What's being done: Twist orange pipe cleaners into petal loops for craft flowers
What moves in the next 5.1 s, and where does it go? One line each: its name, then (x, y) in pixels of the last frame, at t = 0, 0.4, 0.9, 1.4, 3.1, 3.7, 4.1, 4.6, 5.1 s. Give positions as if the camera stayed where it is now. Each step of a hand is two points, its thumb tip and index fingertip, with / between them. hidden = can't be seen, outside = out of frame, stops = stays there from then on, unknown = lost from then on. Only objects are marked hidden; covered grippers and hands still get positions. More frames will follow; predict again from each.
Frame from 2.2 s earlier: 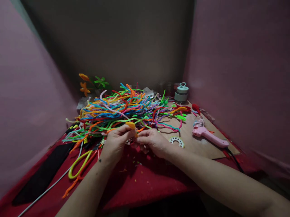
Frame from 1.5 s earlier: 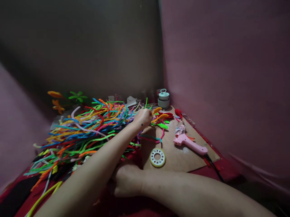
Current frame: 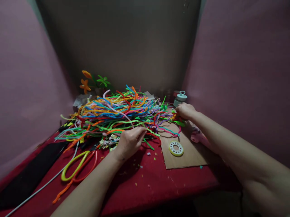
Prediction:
long orange pipe cleaner: hidden hidden hidden hidden (116, 78) (82, 65) (133, 127) (127, 129) (122, 134)
left hand: (145, 134)/(148, 132) (146, 134)/(148, 132) (145, 134)/(147, 132) (138, 126)/(140, 125) (101, 74)/(102, 74) (90, 71)/(92, 69) (135, 125)/(134, 125) (116, 123)/(115, 125) (98, 127)/(101, 125)
right hand: (178, 112)/(178, 114) (181, 111)/(180, 111) (180, 113)/(179, 112) (149, 128)/(144, 133) (130, 155)/(125, 159) (129, 150)/(121, 148) (140, 127)/(133, 122) (140, 125)/(136, 130) (143, 122)/(141, 129)

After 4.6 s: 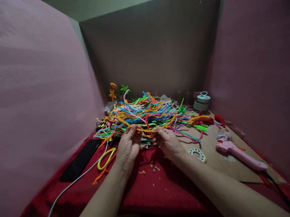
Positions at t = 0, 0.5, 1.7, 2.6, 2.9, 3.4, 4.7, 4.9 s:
long orange pipe cleaner: (145, 131) (141, 135) (132, 143) (130, 147) (133, 136) (143, 131) (141, 128) (140, 128)
left hand: (136, 125)/(135, 127) (122, 127)/(124, 127) (102, 128)/(101, 128) (98, 133)/(95, 133) (101, 127)/(109, 122) (139, 131)/(140, 129) (152, 138)/(152, 138) (151, 137)/(151, 137)
right hand: (156, 128)/(152, 132) (159, 125)/(157, 132) (159, 130)/(153, 134) (160, 135)/(156, 142) (175, 114)/(171, 117) (162, 127)/(160, 119) (148, 148)/(148, 154) (147, 149)/(145, 152)

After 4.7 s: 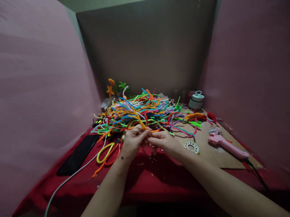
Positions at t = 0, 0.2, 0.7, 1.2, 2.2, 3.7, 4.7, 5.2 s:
long orange pipe cleaner: (140, 122) (140, 123) (138, 131) (143, 126) (140, 123) (140, 122) (140, 126) (146, 129)
left hand: (151, 131)/(151, 131) (151, 130)/(150, 131) (138, 124)/(139, 124) (132, 121)/(136, 119) (150, 132)/(149, 131) (149, 131)/(148, 133) (146, 127)/(143, 130) (151, 131)/(148, 133)
right hand: (148, 140)/(148, 146) (147, 142)/(144, 145) (146, 148)/(150, 154) (147, 143)/(149, 149) (150, 140)/(148, 139) (151, 137)/(148, 140) (149, 142)/(149, 142) (149, 141)/(150, 143)

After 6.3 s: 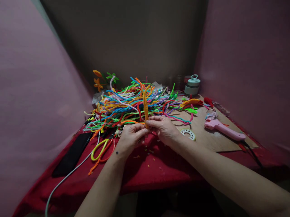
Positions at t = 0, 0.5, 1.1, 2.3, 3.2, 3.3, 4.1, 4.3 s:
long orange pipe cleaner: (146, 111) (139, 118) (141, 121) (138, 132) (138, 127) (139, 126) (144, 129) (148, 135)
left hand: (151, 130)/(148, 134) (141, 125)/(140, 123) (142, 129)/(146, 126) (133, 133)/(133, 131) (139, 128)/(135, 134) (138, 128)/(137, 132) (140, 132)/(138, 137) (143, 133)/(141, 138)
right hand: (146, 123)/(147, 122) (143, 128)/(145, 129) (145, 131)/(148, 133) (143, 134)/(143, 137) (141, 132)/(140, 133) (142, 131)/(141, 132) (146, 127)/(144, 129) (145, 125)/(145, 133)

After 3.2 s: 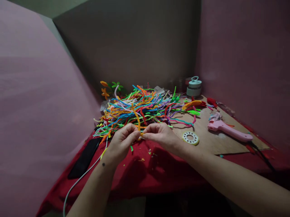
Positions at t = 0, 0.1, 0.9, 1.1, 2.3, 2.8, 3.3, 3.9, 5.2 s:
long orange pipe cleaner: (140, 131) (141, 130) (145, 133) (149, 138) (149, 133) (147, 131) (146, 131) (145, 130) (145, 132)
left hand: (140, 132)/(138, 138) (140, 132)/(139, 136) (141, 136)/(140, 140) (144, 137)/(143, 141) (147, 128)/(144, 130) (145, 126)/(144, 129) (144, 127)/(144, 129) (144, 126)/(143, 133) (145, 126)/(143, 134)
right hand: (143, 136)/(142, 137) (143, 135)/(143, 136) (146, 131)/(145, 133) (145, 130)/(146, 137) (144, 134)/(147, 135) (145, 135)/(147, 138) (145, 135)/(148, 141) (145, 135)/(147, 141) (144, 137)/(146, 143)

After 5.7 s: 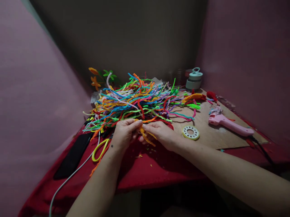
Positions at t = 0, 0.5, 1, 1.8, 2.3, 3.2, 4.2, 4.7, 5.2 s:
long orange pipe cleaner: (144, 133) (145, 133) (150, 124) (150, 123) (149, 123) (149, 122) (147, 124) (145, 125) (147, 123)
left hand: (143, 121)/(139, 129) (144, 122)/(142, 127) (146, 126)/(146, 121) (148, 133)/(152, 132) (146, 129)/(149, 128) (149, 133)/(152, 130) (149, 131)/(143, 134) (149, 131)/(145, 130) (148, 131)/(148, 126)
right hand: (141, 128)/(141, 137) (143, 132)/(144, 137) (148, 122)/(150, 123) (147, 123)/(152, 124) (149, 127)/(150, 126) (150, 128)/(151, 128) (148, 128)/(149, 129) (145, 127)/(146, 130) (147, 123)/(149, 125)

